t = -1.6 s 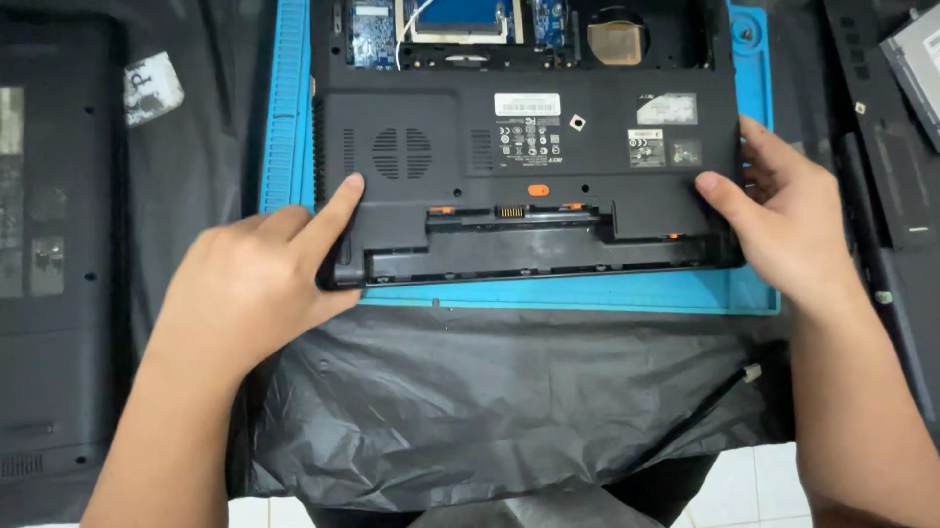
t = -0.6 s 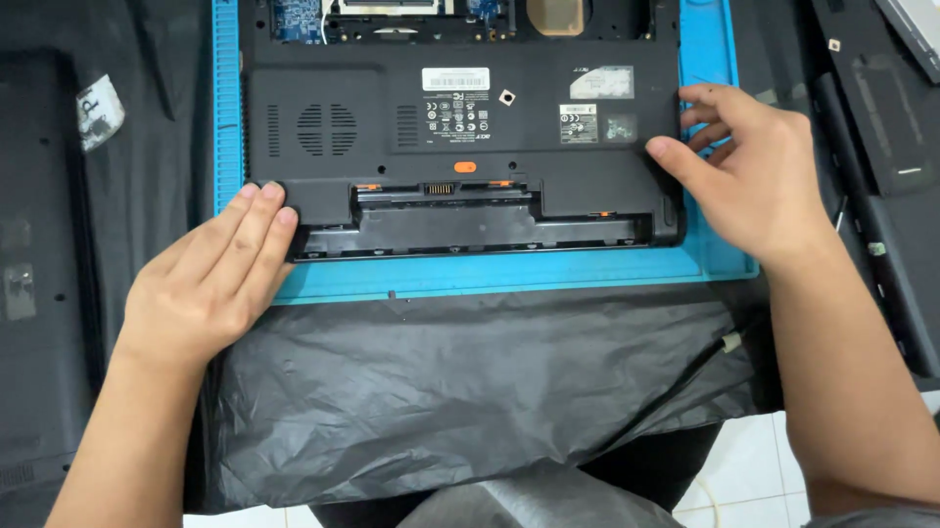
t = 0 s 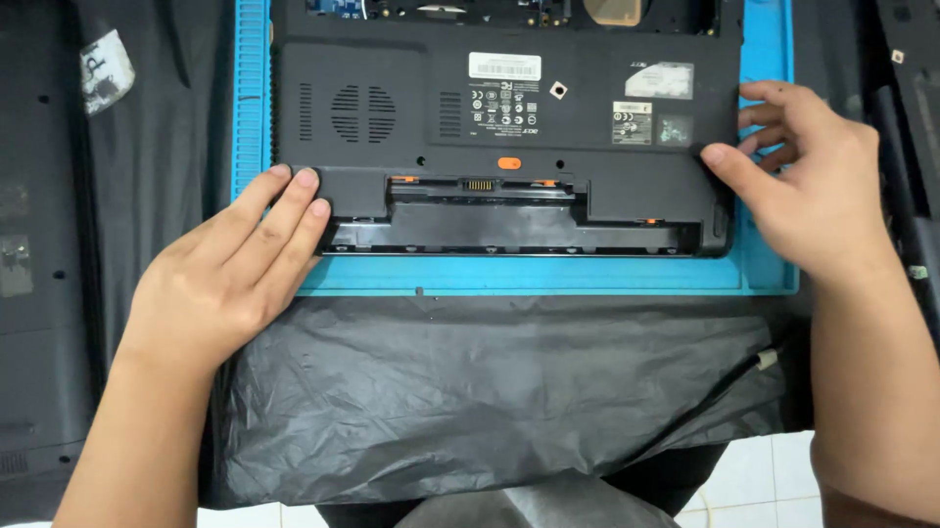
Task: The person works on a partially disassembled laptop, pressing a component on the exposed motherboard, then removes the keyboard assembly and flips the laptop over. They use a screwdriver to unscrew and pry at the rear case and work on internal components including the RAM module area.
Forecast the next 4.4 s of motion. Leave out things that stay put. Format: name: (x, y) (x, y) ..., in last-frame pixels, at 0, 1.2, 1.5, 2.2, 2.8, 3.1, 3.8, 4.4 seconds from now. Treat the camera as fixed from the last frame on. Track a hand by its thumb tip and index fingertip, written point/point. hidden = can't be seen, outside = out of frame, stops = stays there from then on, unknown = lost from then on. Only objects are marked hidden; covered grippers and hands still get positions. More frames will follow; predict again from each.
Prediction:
black Acer laptop with open underside: (504, 79) (503, 138) (503, 138) (494, 112) (503, 115) (497, 117) (500, 97) (500, 97)
left hand: (302, 233)/(315, 199) (354, 308)/(382, 289) (372, 328)/(374, 296) (320, 267)/(266, 168) (260, 247)/(254, 170) (294, 243)/(269, 191) (324, 230)/(307, 145) (674, 492)/(735, 429)
right hand: (709, 155)/(749, 92) (669, 248)/(697, 141) (682, 229)/(712, 136) (681, 176)/(716, 89) (682, 183)/(713, 94) (677, 181)/(713, 105) (736, 156)/(777, 94) outside

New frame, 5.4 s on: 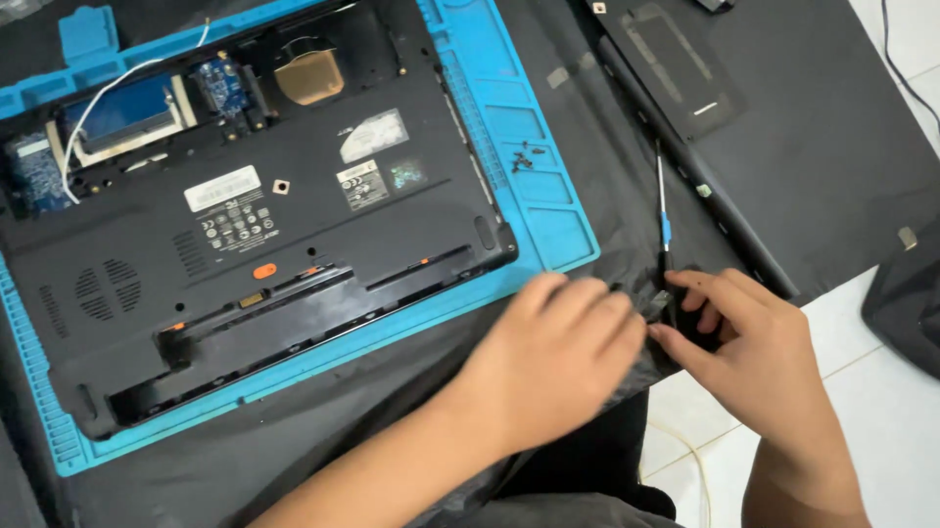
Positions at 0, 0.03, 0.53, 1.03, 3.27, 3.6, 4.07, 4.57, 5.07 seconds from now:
black screwdriver with blue tape: (668, 261) (669, 262) (709, 254) (773, 221) hidden hidden hidden (214, 275) outside
tiny black screw: hidden hidden hidden hidden (34, 490) (30, 478) (47, 464) (51, 462) (53, 450)
left hand: (616, 364)/(629, 323) (610, 355)/(622, 314) (629, 395)/(642, 316) (540, 244)/(552, 211) (42, 498)/(19, 510) (38, 482)/(4, 481) (60, 470)/(8, 464) (65, 466)/(17, 467) (59, 457)/(14, 462)
right hand: (660, 330)/(673, 275) (662, 331)/(673, 277) (730, 296)/(743, 277) (825, 232)/(812, 224) unknown

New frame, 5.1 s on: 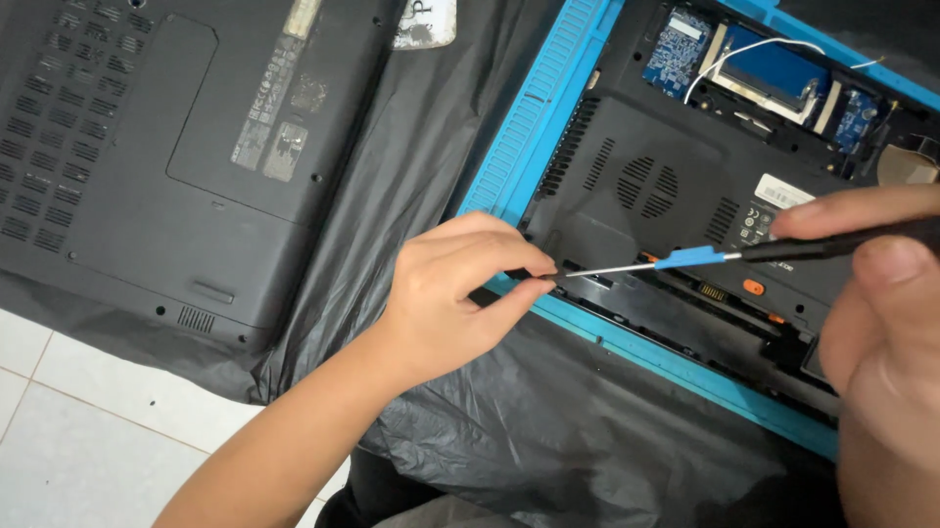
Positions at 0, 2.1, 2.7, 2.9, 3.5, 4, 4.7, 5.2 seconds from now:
black screwdriver with blue tape: (764, 252) outside outside outside outside outside outside outside
tiny black screw: (558, 276) (826, 180) (804, 239) (811, 231) (795, 226) (867, 184) (890, 183) (910, 181)
left hand: (545, 279)/(543, 264) (542, 319)/(555, 219) (544, 316)/(559, 219) (544, 316)/(559, 218) (542, 313)/(557, 220) (543, 315)/(557, 224) stops
right hand: (885, 241)/(835, 225) outside outside outside outside outside outside outside

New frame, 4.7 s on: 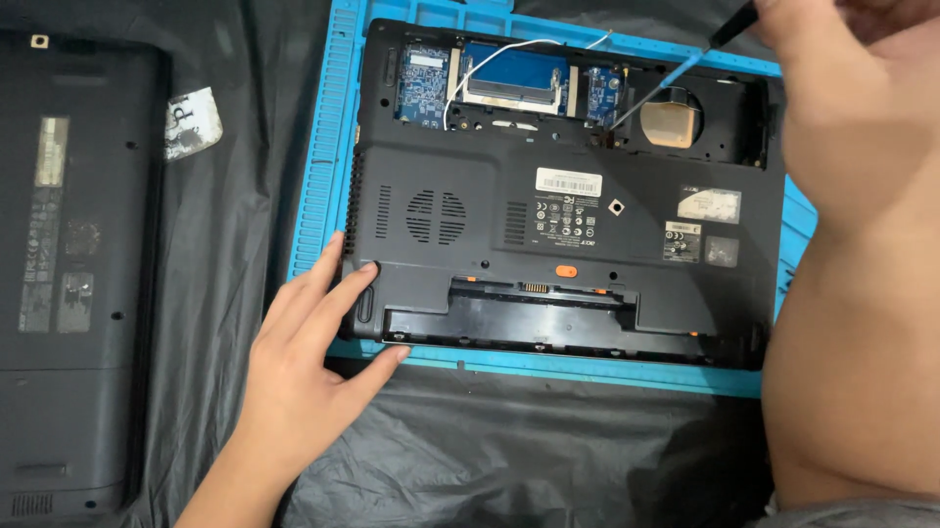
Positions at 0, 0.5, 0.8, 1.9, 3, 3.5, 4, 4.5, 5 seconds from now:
black screwdriver with blue tape: (727, 34) (708, 33) (708, 31) (751, 8) (761, 31) (745, 42) (762, 50) (797, 54) (767, 144)
tiny black screw: (608, 132) (606, 130) (606, 130) (628, 128) (614, 136) (612, 132) (624, 145) (607, 152) (596, 194)
left hand: (398, 349)/(368, 268) (396, 351)/(366, 270) (396, 351)/(366, 270) (535, 239)/(525, 124) (560, 253)/(557, 158) (559, 257)/(556, 161) (544, 236)/(557, 163) (593, 182)/(586, 173) (607, 204)/(580, 203)
right hand: (778, 10)/(756, 22) (781, 30)/(759, 25) outside/(768, 17) outside (800, 17)/outside (752, 43)/outside (776, 34)/outside (849, 49)/outside (846, 127)/(829, 112)

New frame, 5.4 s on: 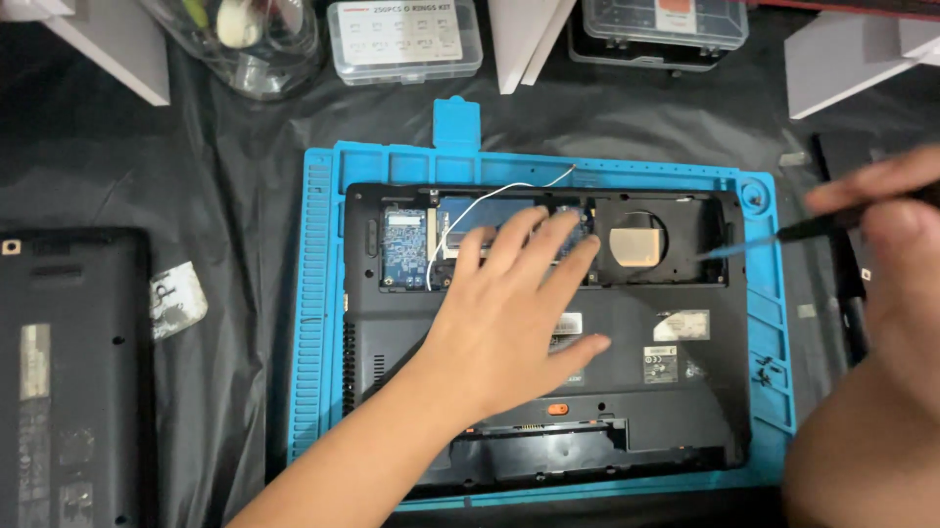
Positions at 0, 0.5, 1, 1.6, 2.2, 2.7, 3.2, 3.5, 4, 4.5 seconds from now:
black screwdriver with blue tape: (805, 229) (744, 111) (727, 109) (706, 125) (696, 119) (699, 117) (707, 130) (703, 121) (697, 126) (702, 138)
tiny black screw: (591, 258) (621, 181) (603, 187) (599, 191) (597, 189) (601, 188) (603, 192) (603, 193) (609, 196) (617, 208)
left hand: (598, 347)/(585, 244) (592, 372)/(595, 270) (591, 371)/(594, 268) (593, 370)/(597, 269) (589, 367)/(593, 266) (588, 368)/(594, 267) (586, 368)/(591, 267) (587, 368)/(592, 267) (587, 368)/(591, 267) (584, 375)/(589, 275)
right hand: (896, 208)/(864, 212) (798, 83)/(834, 62) (773, 83)/(804, 63) (719, 104)/(785, 48) (746, 95)/(844, 19) (753, 94)/(855, 4) (739, 101)/(849, 8) (765, 75)/(814, 2) (735, 79)/(803, 8) (757, 106)/(779, 34)

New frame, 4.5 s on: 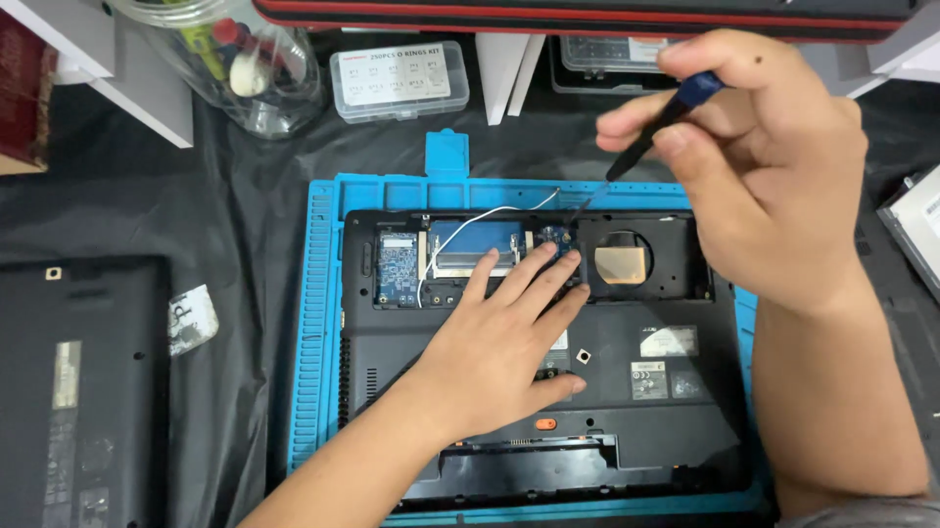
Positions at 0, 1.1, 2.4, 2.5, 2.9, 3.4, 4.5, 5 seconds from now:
black screwdriver with blue tape: (632, 157) (642, 169) (644, 165) (667, 168) outside outside hidden hidden
tiny black screw: (570, 221) (577, 240) (585, 238) (591, 239) (865, 313) outside hidden hidden
tiny black screw: hidden hidden hidden hidden hidden hidden (838, 422) (858, 428)
left hand: (577, 387)/(577, 291) (578, 401)/(578, 301) (574, 392)/(577, 298) (574, 391)/(578, 298) (576, 378)/(585, 306) (623, 388)/(641, 349) (824, 430)/(829, 419) (831, 417)/(821, 415)
right hand: (675, 127)/(673, 69) (665, 138)/(671, 79) (660, 135)/(692, 58) (688, 145)/(730, 55) outside outside unknown

